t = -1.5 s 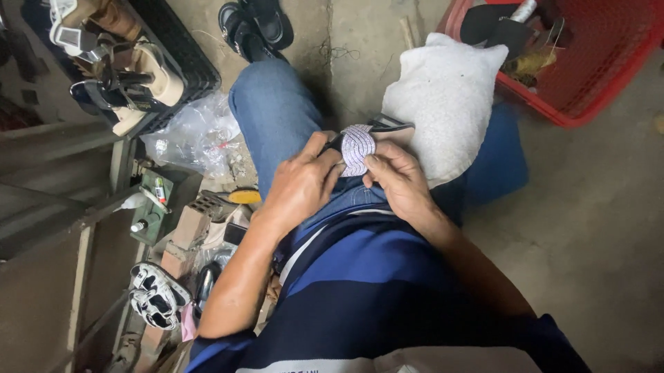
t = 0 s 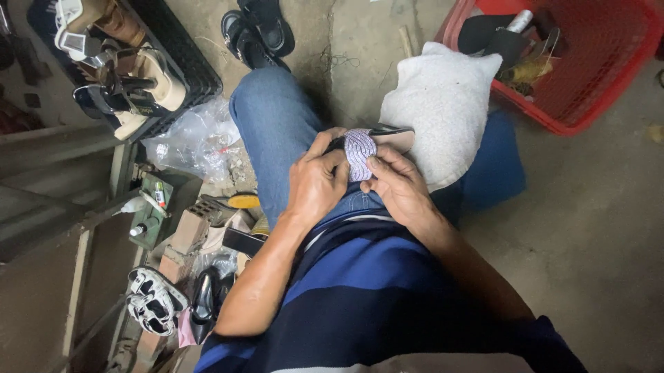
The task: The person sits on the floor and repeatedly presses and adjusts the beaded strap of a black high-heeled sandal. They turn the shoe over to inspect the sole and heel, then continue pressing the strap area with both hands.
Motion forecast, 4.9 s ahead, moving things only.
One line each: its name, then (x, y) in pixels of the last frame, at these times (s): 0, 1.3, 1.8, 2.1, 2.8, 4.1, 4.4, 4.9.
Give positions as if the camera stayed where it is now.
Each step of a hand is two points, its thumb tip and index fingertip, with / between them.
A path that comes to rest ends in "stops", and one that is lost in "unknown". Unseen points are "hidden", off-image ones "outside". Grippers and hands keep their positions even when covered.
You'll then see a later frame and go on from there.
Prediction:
black heeled sandal with beaded strap: (365, 148) (375, 135) (357, 143) (383, 128) (399, 136) (384, 133) (383, 135) (341, 126)
left hand: (347, 162)/(348, 168) (351, 170)/(348, 159) (348, 174)/(350, 174) (360, 194)/(343, 165) (375, 191)/(369, 174) (371, 189)/(370, 169) (373, 186)/(367, 172) (324, 132)/(320, 129)
right hand: (369, 158)/(361, 153) (385, 157)/(375, 145) (381, 135)/(369, 145) (395, 159)/(380, 120) (406, 174)/(412, 124) (396, 164)/(379, 128) (397, 156)/(374, 133) (395, 167)/(363, 163)

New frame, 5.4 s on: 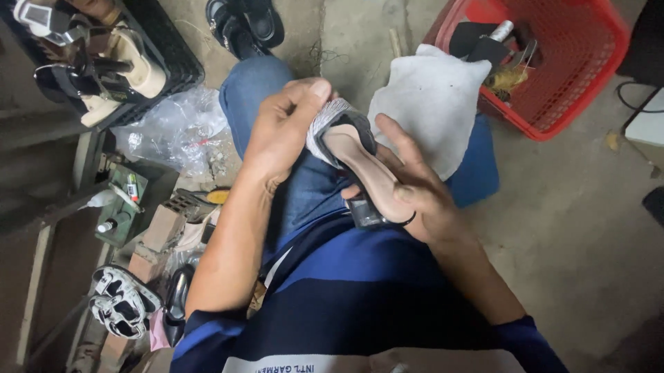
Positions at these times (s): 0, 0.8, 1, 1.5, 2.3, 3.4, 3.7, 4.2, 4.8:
black heeled sandal with beaded strap: (353, 161) (343, 184) (339, 186) (355, 171) (324, 148) (289, 120) (288, 118) (299, 130) (297, 130)
left hand: (323, 86)/(329, 99) (298, 106)/(334, 105) (302, 101)/(339, 107) (333, 153)/(335, 172) (312, 163)/(316, 114) (279, 93)/(274, 103) (273, 106)/(269, 109) (287, 128)/(281, 105) (280, 133)/(281, 109)
right hand: (396, 201)/(381, 121) (360, 159)/(358, 139) (360, 159)/(356, 138) (382, 139)/(384, 132) (340, 128)/(333, 117) (288, 89)/(293, 92) (315, 101)/(319, 90) (322, 127)/(319, 122) (323, 130)/(321, 120)

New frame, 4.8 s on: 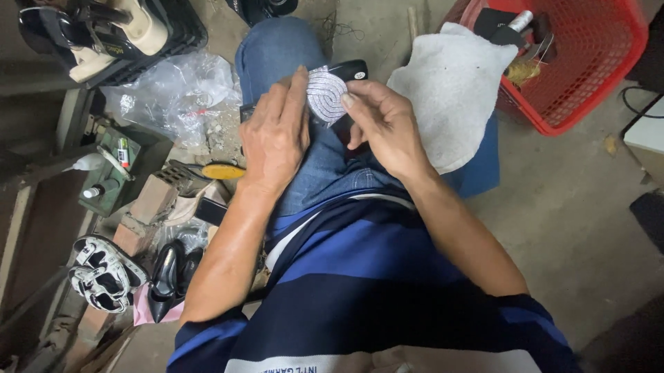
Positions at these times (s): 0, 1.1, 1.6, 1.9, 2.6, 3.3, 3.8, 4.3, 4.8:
black heeled sandal with beaded strap: (320, 95) (313, 102) (310, 106) (304, 119) (292, 115) (274, 87) (273, 87) (274, 86) (263, 85)
left hand: (303, 96)/(308, 68) (301, 99)/(310, 70) (288, 120)/(285, 96) (314, 132)/(319, 125) (302, 119)/(305, 127) (281, 101)/(281, 103) (280, 100)/(284, 103) (276, 94)/(288, 100) (256, 88)/(270, 94)
right hand: (347, 100)/(343, 89) (331, 109)/(326, 108) (337, 113)/(331, 109) (339, 128)/(336, 122) (323, 127)/(319, 115) (294, 99)/(291, 84) (290, 94)/(289, 87) (298, 102)/(299, 89) (289, 108)/(290, 91)

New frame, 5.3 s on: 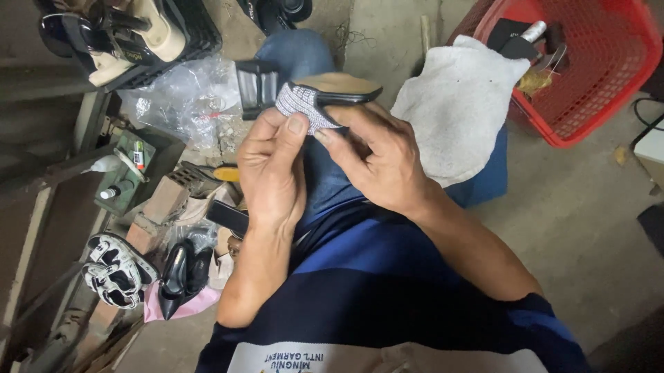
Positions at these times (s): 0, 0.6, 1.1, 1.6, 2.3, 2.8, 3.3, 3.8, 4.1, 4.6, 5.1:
black heeled sandal with beaded strap: (303, 99) (319, 106) (329, 147) (351, 145) (351, 149) (317, 112) (308, 110) (324, 123) (324, 131) (295, 124) (333, 129)
left hand: (297, 115)/(301, 112) (306, 124)/(304, 102) (303, 126)/(321, 123) (329, 144)/(344, 109) (324, 151)/(338, 117) (301, 128)/(299, 102) (311, 146)/(295, 117) (281, 183)/(278, 169) (312, 169)/(313, 145) (289, 162)/(282, 155) (325, 168)/(313, 166)
right hand: (322, 128)/(323, 115) (337, 137)/(346, 133) (339, 211)/(340, 106) (356, 200)/(364, 99) (355, 208)/(365, 114) (367, 151)/(381, 119) (328, 143)/(328, 105) (325, 161)/(327, 153) (326, 161)/(312, 151) (333, 166)/(331, 138) (350, 152)/(334, 133)

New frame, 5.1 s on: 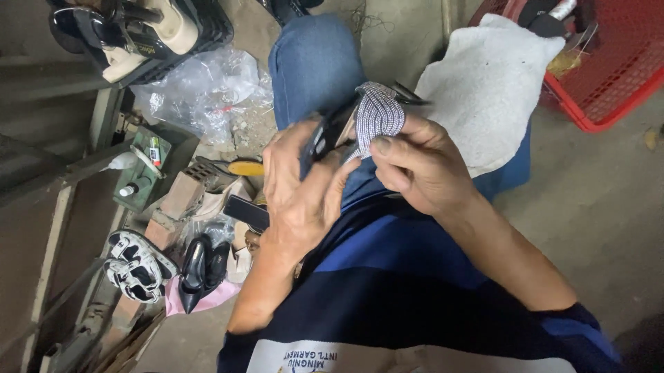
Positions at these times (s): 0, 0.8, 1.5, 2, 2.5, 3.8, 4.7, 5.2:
black heeled sandal with beaded strap: (363, 119) (391, 108) (380, 112) (408, 116) (401, 117) (422, 103) (381, 92) (330, 114)
left hand: (356, 160)/(344, 158) (373, 169)/(372, 151) (375, 159)/(379, 148) (383, 178)/(388, 165) (385, 170)/(386, 157) (389, 151)/(385, 126) (325, 146)/(306, 133) (340, 157)/(344, 138)
right hand: (379, 143)/(364, 123) (406, 139)/(398, 118) (401, 137)/(394, 128) (405, 165)/(394, 136) (413, 161)/(406, 145) (402, 130)/(394, 109) (343, 132)/(352, 123) (363, 154)/(364, 155)

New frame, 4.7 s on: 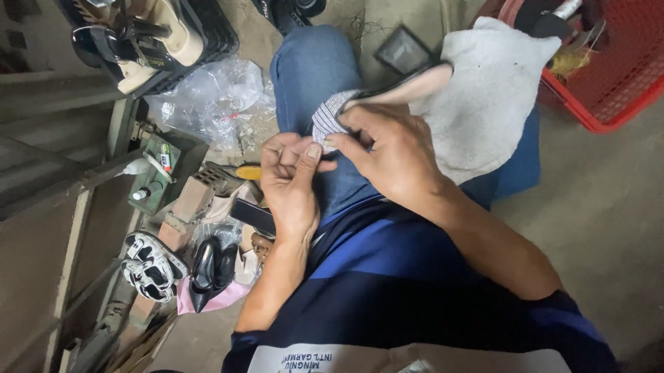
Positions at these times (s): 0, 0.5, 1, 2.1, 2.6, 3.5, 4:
black heeled sandal with beaded strap: (368, 95) (319, 118) (309, 115) (301, 113) (311, 135) (321, 122) (326, 120)
left hand: (316, 148)/(298, 136) (329, 159)/(332, 140) (322, 154)/(324, 147) (316, 153)/(320, 149) (317, 183)/(320, 188) (312, 172)/(323, 172) (311, 162)/(322, 165)
right hand: (330, 135)/(339, 126) (352, 156)/(353, 157) (330, 143)/(330, 148) (332, 147)/(332, 143) (348, 168)/(350, 174) (342, 159)/(348, 167) (333, 164)/(334, 163)

